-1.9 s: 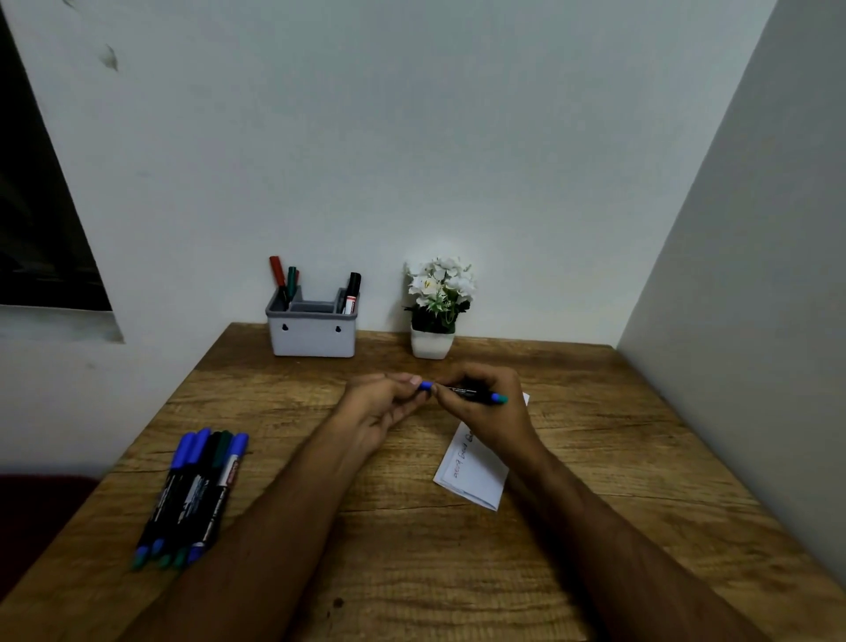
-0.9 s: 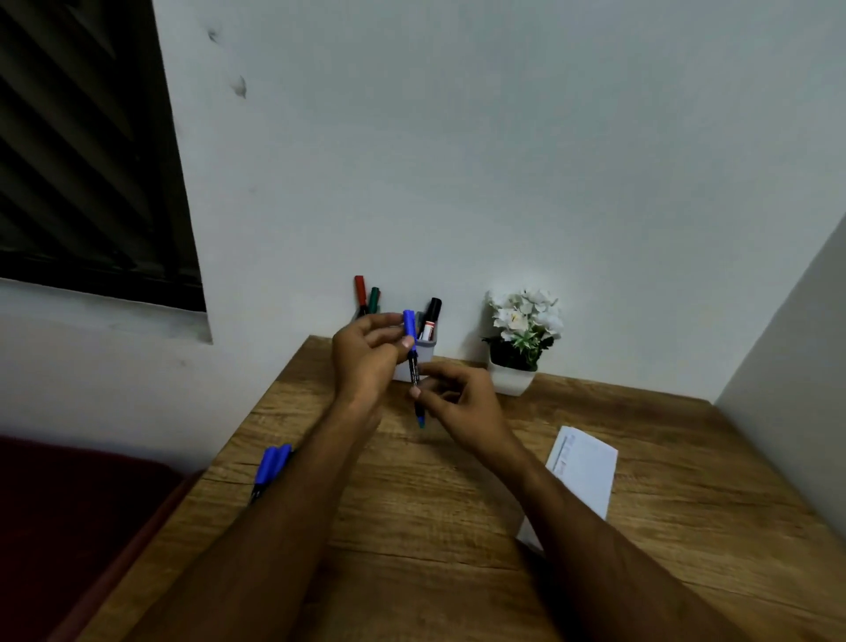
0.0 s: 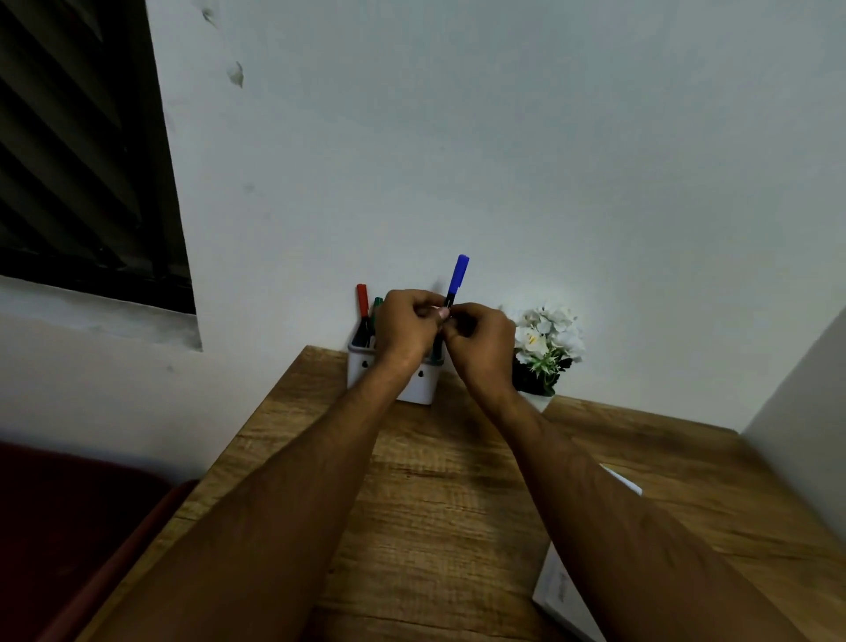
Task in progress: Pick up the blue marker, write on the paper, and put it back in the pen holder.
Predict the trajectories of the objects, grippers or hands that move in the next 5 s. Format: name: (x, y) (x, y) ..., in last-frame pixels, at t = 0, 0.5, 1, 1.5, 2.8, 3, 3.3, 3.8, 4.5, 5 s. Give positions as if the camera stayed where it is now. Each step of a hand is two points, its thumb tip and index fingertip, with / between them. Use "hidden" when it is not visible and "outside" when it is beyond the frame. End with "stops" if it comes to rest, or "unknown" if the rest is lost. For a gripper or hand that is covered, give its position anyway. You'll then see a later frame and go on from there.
slim blue marker: (449, 302) (432, 332) (430, 339) stops
thick blue marker: (285, 576) (285, 576) (285, 576) (289, 567) (483, 489) (530, 467) (626, 464) (679, 528) (649, 582) (643, 577)
blue marker cap: (310, 504) (310, 504) (310, 504) hidden (407, 374) (451, 438) (451, 449) (450, 469) stops
left hand: (444, 309)/(439, 298) (429, 329)/(424, 317) (370, 449)/(362, 430) (336, 521)/(342, 483) (407, 345)/(410, 350) (465, 442)/(446, 430) (483, 467)/(465, 441) (559, 555)/(583, 518) stops
right hand: (448, 314)/(443, 309) (449, 351)/(458, 350) (402, 421)/(397, 402) (386, 458)/(381, 440) (469, 456)/(453, 470) (518, 430)/(507, 437) (616, 446)/(595, 421) (630, 513)/(618, 515) (598, 584)/(588, 566) (587, 596)/(576, 575)

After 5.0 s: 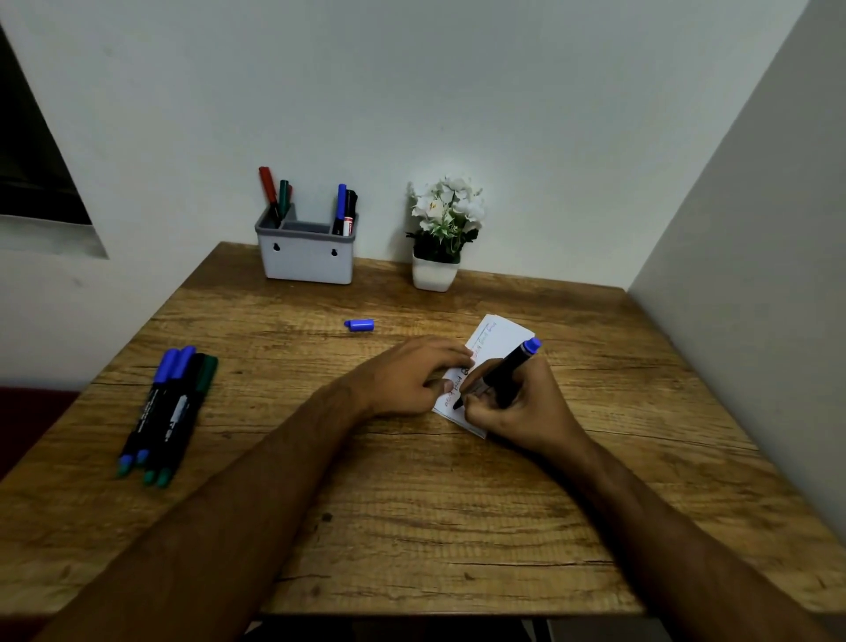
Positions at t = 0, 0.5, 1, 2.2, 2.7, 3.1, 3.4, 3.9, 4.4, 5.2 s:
thick blue marker: (502, 369) (504, 370) (505, 367) (507, 363) (524, 352) (511, 321) (488, 315) (481, 334) (478, 344) (457, 313)
blue marker cap: (360, 324) (360, 324) (360, 324) (360, 324) (360, 324) (372, 323) (381, 321) (398, 319) (433, 331) (405, 289)
left hand: (451, 382)/(474, 355) (452, 382)/(473, 355) (450, 381)/(473, 354) (449, 382)/(472, 355) (451, 371)/(472, 347) (408, 326)/(422, 303) (370, 332)/(388, 321) (402, 308)/(393, 315) (436, 317)/(423, 322) (431, 295)/(414, 284)
right hand: (467, 397)/(462, 386) (468, 396)/(462, 386) (471, 392)/(464, 385) (473, 389)/(472, 383) (487, 367)/(484, 369) (473, 331)/(469, 333) (450, 325)/(446, 324) (451, 324)/(445, 316) (446, 333)/(455, 331) (434, 295)/(440, 311)

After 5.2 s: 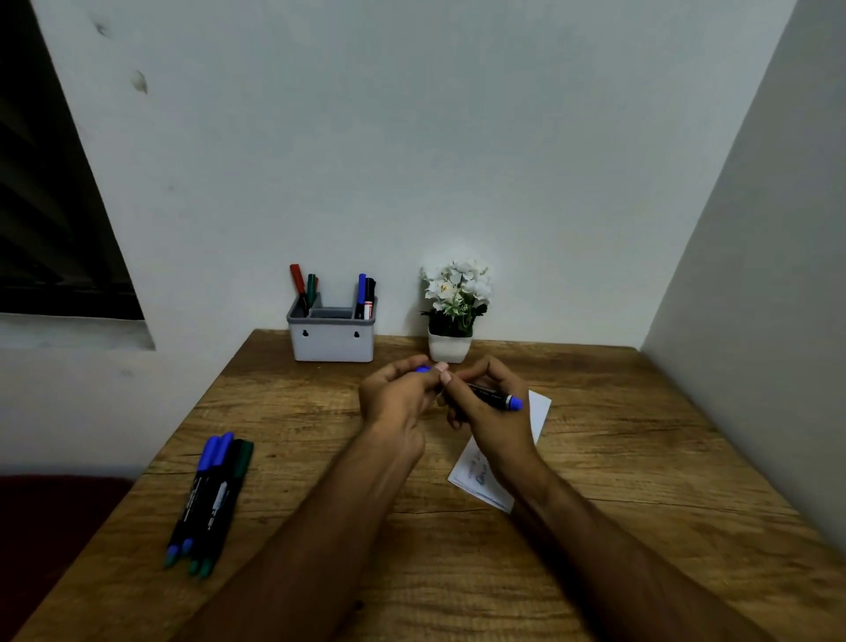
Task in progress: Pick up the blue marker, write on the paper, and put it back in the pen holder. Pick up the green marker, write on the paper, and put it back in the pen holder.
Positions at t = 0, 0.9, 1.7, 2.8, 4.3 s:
thick blue marker: (472, 389) (367, 285) (366, 295) (365, 302) (367, 307)
blue marker cap: (423, 371) (368, 253) (366, 274) (365, 284) (367, 289)
green marker: (227, 506) hidden hidden hidden (349, 468)
green marker cap: (243, 458) hidden hidden hidden (338, 421)
left hand: (447, 373)/(431, 363) (363, 285)/(359, 267) (358, 300)/(354, 287) (351, 301)/(343, 288) (332, 403)/(337, 396)
right hand: (449, 374)/(456, 388) (372, 294)/(369, 288) (366, 304)/(376, 257) (376, 304)/(372, 287) (349, 410)/(348, 421)

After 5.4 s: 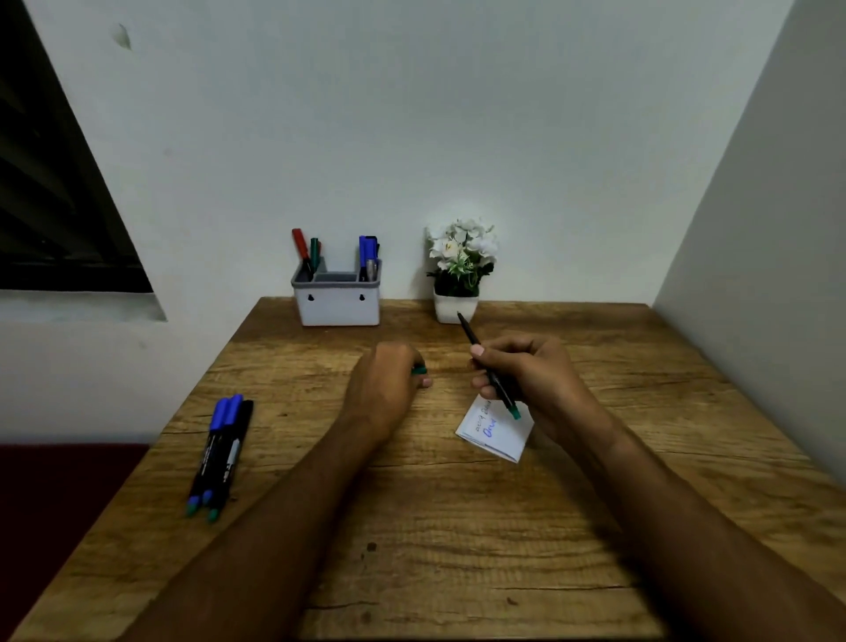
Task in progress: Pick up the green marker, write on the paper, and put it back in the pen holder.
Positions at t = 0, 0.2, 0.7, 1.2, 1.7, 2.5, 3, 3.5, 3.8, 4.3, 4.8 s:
green marker: (490, 368) (508, 373) (541, 350) (544, 388) (538, 385) (537, 384) (539, 380) (540, 378) (539, 378) (544, 374) (536, 351)
left hand: (433, 377)/(422, 369) (445, 375)/(446, 360) (463, 420)/(480, 384) (467, 418)/(485, 388) (471, 432)/(484, 389) (471, 433)/(484, 389) (471, 433)/(484, 389) (472, 433)/(483, 388) (472, 434)/(483, 390) (472, 430)/(481, 388) (432, 365)/(443, 355)
right hand: (475, 353)/(474, 355) (498, 352)/(493, 340) (523, 359)/(517, 368) (512, 406)/(500, 397) (504, 412)/(499, 406) (504, 413)/(499, 410) (504, 407)/(501, 404) (504, 402)/(500, 400) (506, 402)/(502, 402) (513, 395)/(504, 396) (502, 369)/(494, 369)

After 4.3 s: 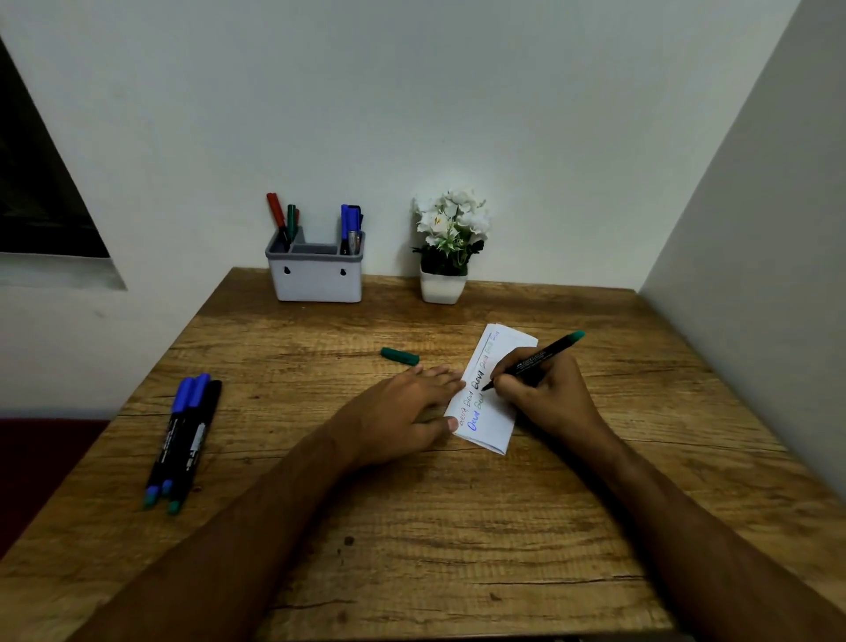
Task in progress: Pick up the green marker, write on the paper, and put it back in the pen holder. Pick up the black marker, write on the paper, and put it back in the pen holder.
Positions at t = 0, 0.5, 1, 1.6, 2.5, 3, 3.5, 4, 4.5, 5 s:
green marker: (534, 360) (527, 336) (509, 344) (488, 355) (356, 306) (288, 222) (284, 225) (284, 240) stops
green marker cap: (399, 356) (405, 355) (412, 353) (432, 349) (328, 276) (288, 191) (278, 197) (280, 215) stops
left hand: (457, 417)/(468, 372) (417, 348)/(429, 337) (412, 331)/(413, 323) (424, 346)/(424, 344) (343, 289)/(322, 260) (281, 217)/(274, 200) (273, 221)/(270, 211) (274, 238)/(270, 230) (258, 362)/(251, 341) (233, 368)/(255, 358)
right hand: (501, 381)/(492, 381) (491, 354)/(483, 354) (471, 352)/(469, 344) (454, 350)/(451, 344) (368, 335)/(364, 307) (295, 226)/(290, 218) (287, 226)/(284, 226) (299, 237)/(298, 221) (286, 329)/(283, 316) (288, 355)/(286, 344)

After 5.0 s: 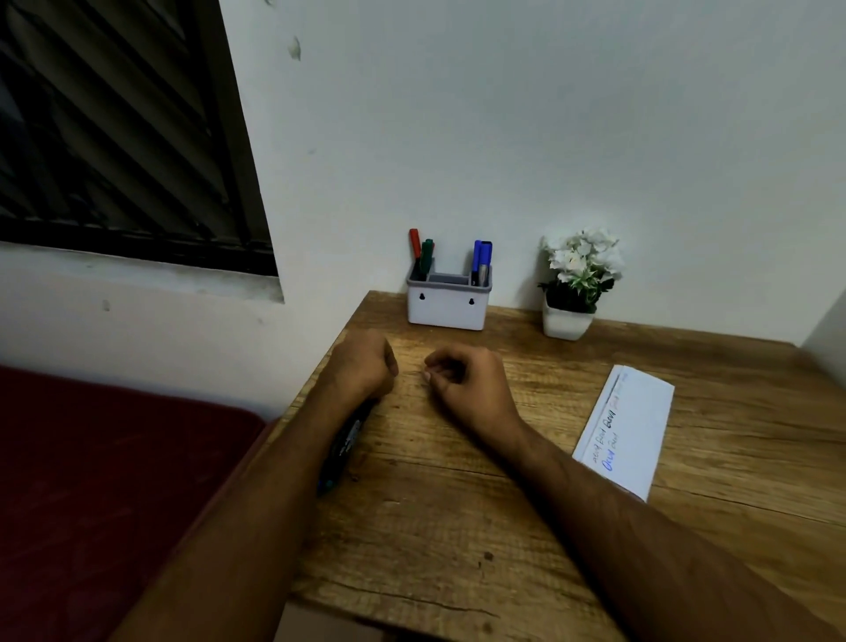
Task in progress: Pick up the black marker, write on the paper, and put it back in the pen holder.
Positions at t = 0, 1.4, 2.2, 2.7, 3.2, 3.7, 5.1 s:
black marker: (352, 433) (586, 424) (697, 371) (699, 384) (680, 388) (670, 396) (673, 389)
black marker cap: hidden (480, 331) (523, 380) stops
left hand: (380, 379)/(397, 372) (484, 322)/(493, 317) (605, 415)/(614, 383) (597, 425)/(608, 392) stops
right hand: (427, 372)/(425, 362) (571, 398)/(561, 415) (677, 381)/(658, 354) (660, 390)/(659, 396) (639, 413)/(632, 412) (629, 425)/(624, 418) (630, 413)/(627, 411)

